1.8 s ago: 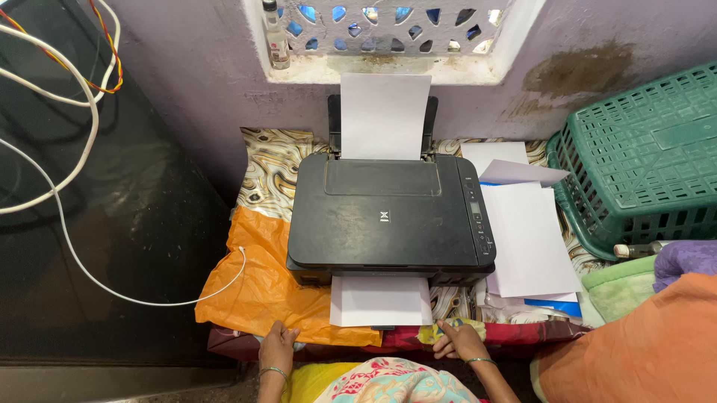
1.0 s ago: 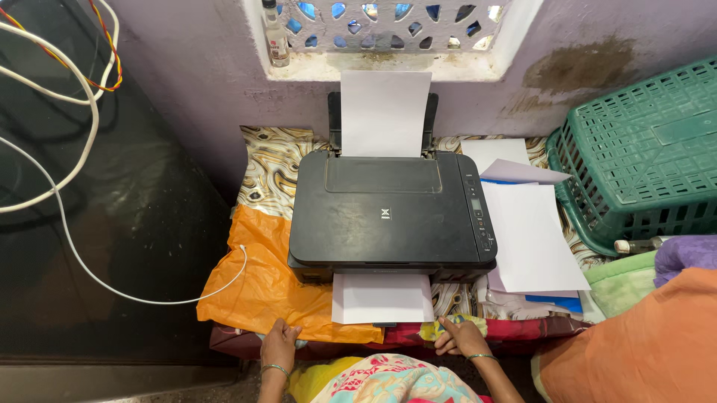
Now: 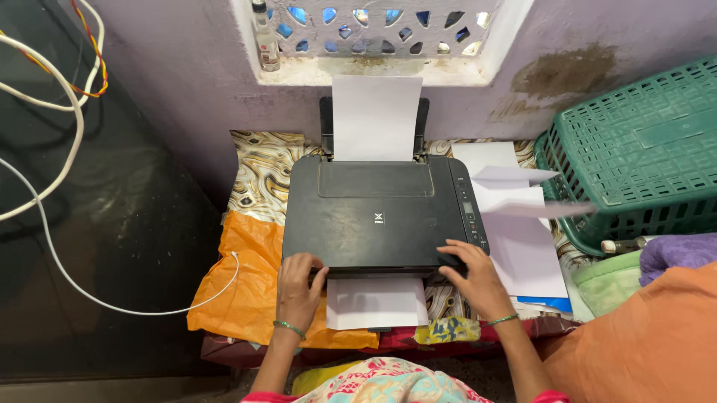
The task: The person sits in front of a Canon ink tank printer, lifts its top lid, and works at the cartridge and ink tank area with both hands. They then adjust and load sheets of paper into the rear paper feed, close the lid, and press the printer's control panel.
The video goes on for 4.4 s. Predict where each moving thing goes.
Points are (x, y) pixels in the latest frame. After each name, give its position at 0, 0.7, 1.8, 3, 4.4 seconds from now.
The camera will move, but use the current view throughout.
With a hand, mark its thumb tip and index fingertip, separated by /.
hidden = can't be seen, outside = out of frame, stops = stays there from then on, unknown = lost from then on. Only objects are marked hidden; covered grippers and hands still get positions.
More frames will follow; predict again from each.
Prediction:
black Canon printer lid: (384, 215) (387, 215) (387, 219) (388, 208) (390, 180)
left hand: (325, 271)/(317, 269) (334, 272)/(302, 232) (328, 278)/(277, 232) (315, 267)/(299, 222) (299, 213)/(258, 172)
right hand: (440, 269)/(440, 249) (428, 273)/(436, 233) (439, 279)/(478, 226) (451, 256)/(478, 213) (388, 225)/(368, 180)

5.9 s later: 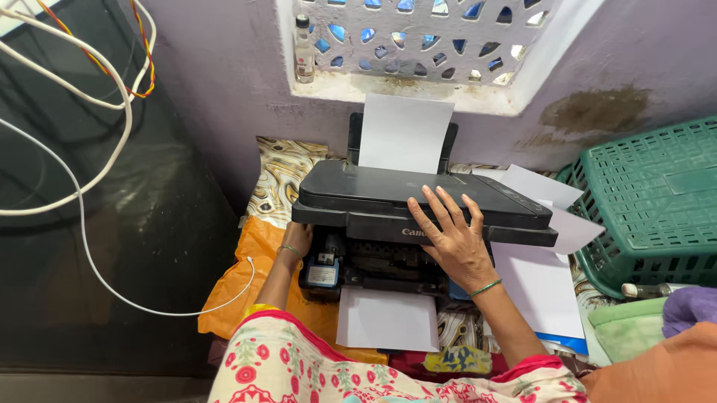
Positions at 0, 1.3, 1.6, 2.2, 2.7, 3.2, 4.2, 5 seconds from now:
left hand: (311, 222)/(311, 216) (310, 227)/(309, 214) (309, 227)/(314, 216) (315, 229)/(311, 218) (311, 227)/(307, 212) (309, 223)/(310, 212) (317, 284)/(311, 268) (323, 307)/(297, 274)
right hand: (423, 251)/(409, 203) (421, 272)/(408, 233) (422, 272)/(408, 232) (425, 254)/(409, 208) (425, 259)/(408, 208) (422, 258)/(408, 213) (426, 308)/(421, 296) (322, 290)/(323, 266)

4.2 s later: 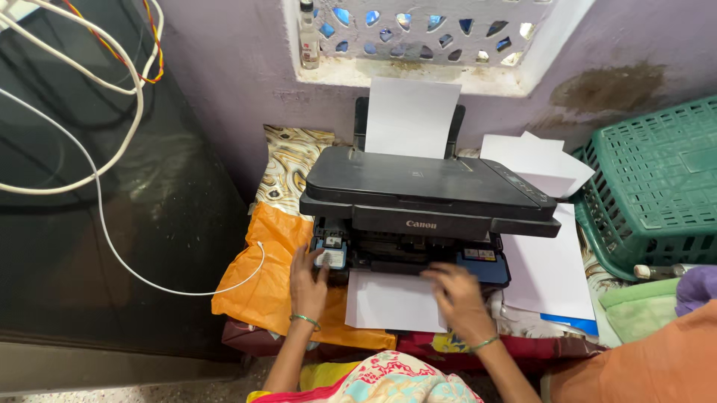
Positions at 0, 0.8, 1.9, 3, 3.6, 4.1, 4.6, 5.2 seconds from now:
narrow blue ink tank cover with white label: (330, 257) (329, 255) (333, 229) stops
left hand: (325, 264)/(319, 249) (331, 287)/(305, 255) (327, 293)/(307, 256) (323, 297)/(309, 259) stops
right hand: (433, 287)/(428, 275) (330, 270)/(331, 247) (346, 218)/(348, 215) (350, 283)/(329, 260) (332, 265)/(331, 261) stops

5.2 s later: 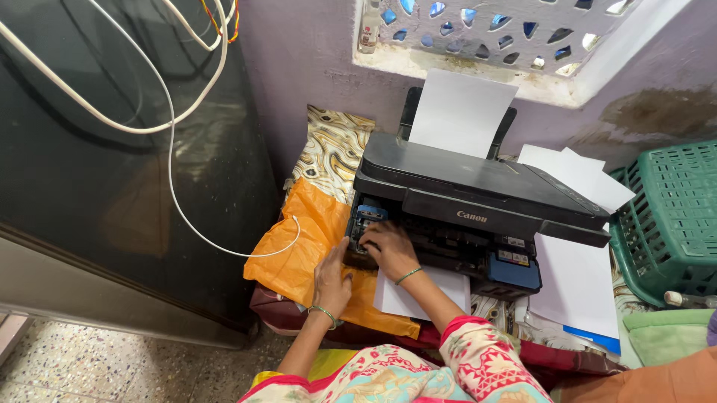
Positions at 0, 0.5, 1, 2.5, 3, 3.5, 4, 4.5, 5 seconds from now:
narrow blue ink tank cover with white label: (372, 213) (369, 213) (365, 233) (367, 242) stops
wide blue ink tank cover with colour label: (514, 269) (514, 269) (514, 269) (524, 280) (528, 272) stops
left hand: (348, 277)/(344, 239) (347, 276)/(343, 238) (347, 276)/(344, 238) (469, 329)/(490, 294) (488, 318)/(498, 290) (489, 316)/(501, 289) (491, 300)/(511, 269) (499, 290)/(514, 267) (504, 284)/(508, 272)
right hand: (366, 248)/(364, 242) (378, 217)/(379, 210) (370, 250)/(372, 243) (523, 301)/(530, 290) (541, 280)/(538, 278) (545, 265)/(541, 264) (554, 278)/(552, 272) (542, 295)/(543, 292) (541, 295)/(543, 292)

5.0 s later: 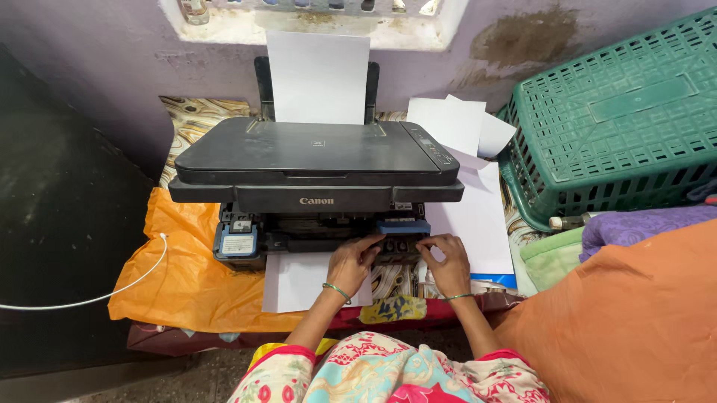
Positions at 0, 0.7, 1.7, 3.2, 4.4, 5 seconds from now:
left hand: (378, 250)/(381, 236) (384, 253)/(381, 233) (383, 253)/(380, 232) (386, 261)/(386, 243) (319, 282)/(323, 257) (312, 286)/(321, 265)
right hand: (419, 248)/(422, 245) (416, 246)/(420, 243) (401, 248)/(405, 242) (428, 251)/(430, 246) (339, 242)/(338, 229) (325, 209)/(332, 197)

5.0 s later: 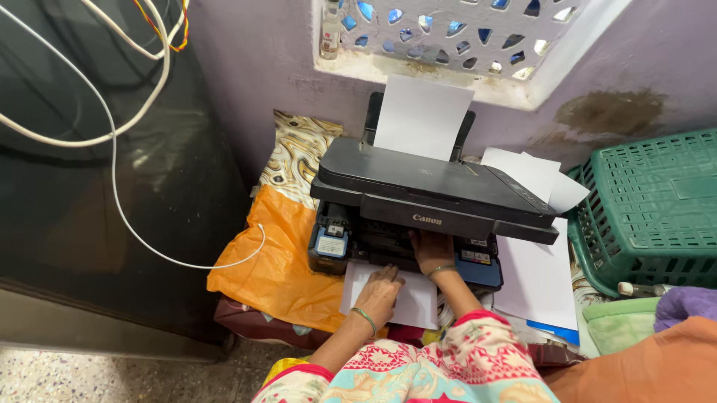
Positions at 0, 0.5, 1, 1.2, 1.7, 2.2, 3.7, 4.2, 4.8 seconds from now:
left hand: (388, 301)/(400, 283) (385, 297)/(395, 285) (385, 295)/(397, 278) (387, 297)/(399, 279) (387, 292)/(400, 277) (388, 290)/(400, 274) (425, 303)/(451, 284) (433, 305)/(460, 283) (433, 299)/(451, 271)
right hand: (411, 233)/(417, 224) (406, 233)/(412, 223) (429, 259)/(434, 237) (412, 266)/(417, 239) (409, 240)/(417, 228) (401, 233)/(412, 221) (479, 281)/(487, 265) (495, 261)/(493, 257) (486, 285)/(489, 281)

